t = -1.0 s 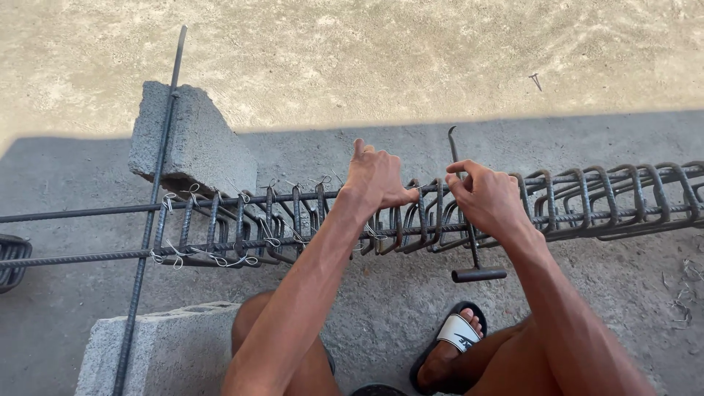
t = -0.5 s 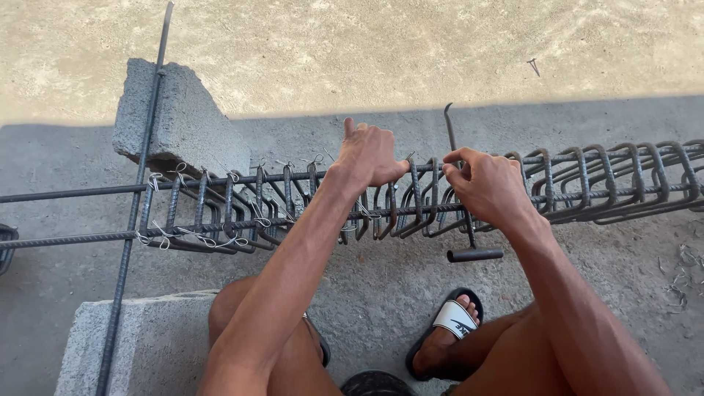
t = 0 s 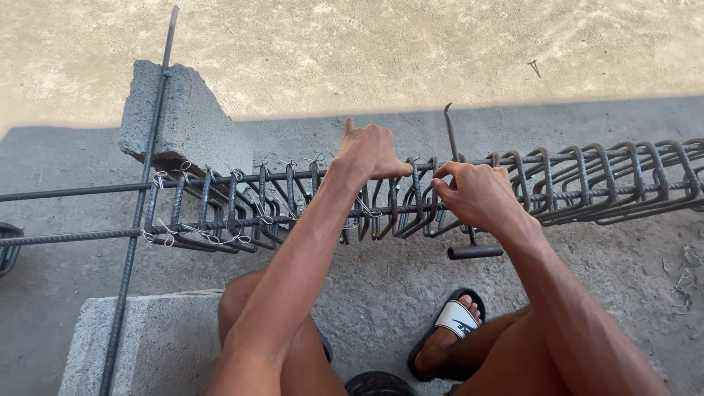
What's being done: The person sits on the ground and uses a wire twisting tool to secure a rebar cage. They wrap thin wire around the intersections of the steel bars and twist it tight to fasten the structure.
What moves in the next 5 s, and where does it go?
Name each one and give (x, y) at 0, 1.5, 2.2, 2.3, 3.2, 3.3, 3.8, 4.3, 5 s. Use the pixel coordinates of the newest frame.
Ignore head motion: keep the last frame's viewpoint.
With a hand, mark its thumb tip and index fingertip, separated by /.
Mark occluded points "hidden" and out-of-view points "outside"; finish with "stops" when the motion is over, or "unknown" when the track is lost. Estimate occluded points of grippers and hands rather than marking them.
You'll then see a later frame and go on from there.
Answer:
T-handled metal wire twisting hook: (463, 198) (463, 198) (460, 189) (462, 188) (479, 217) (472, 230) (461, 214) (457, 213) (452, 236)
thin silver tie wire: (410, 162) hidden hidden hidden (393, 154) (395, 154) (397, 156) stops
left hand: (409, 167)/(378, 162) (392, 148)/(391, 149) (391, 144)/(386, 152) (388, 145)/(389, 153) (384, 149)/(396, 147) (387, 152)/(399, 151) (389, 152)/(402, 153) (392, 152)/(402, 157) (398, 155)/(401, 161)
right hand: (439, 182)/(438, 182) (455, 199)/(457, 194) (461, 224)/(471, 181) (464, 223)/(472, 181) (526, 255)/(500, 223) (527, 262)/(498, 237) (509, 237)/(491, 218) (505, 237)/(487, 216) (485, 310)/(478, 239)

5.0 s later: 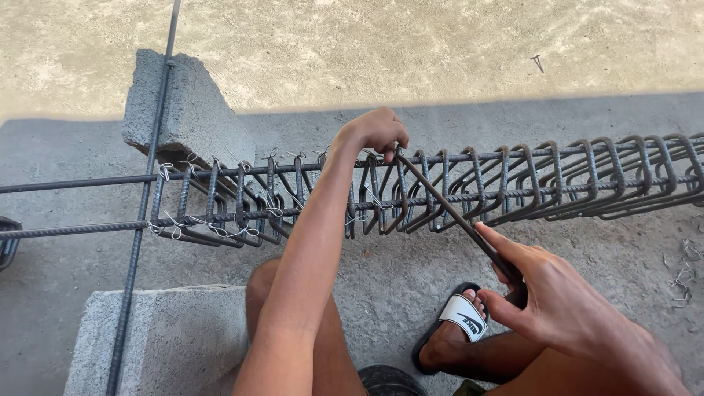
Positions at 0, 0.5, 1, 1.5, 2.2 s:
T-handled metal wire twisting hook: (462, 221) (455, 227) (450, 221) (447, 224) (445, 226)
right hand: (490, 299)/(483, 229) (480, 300)/(480, 250) (471, 296)/(478, 245) stops

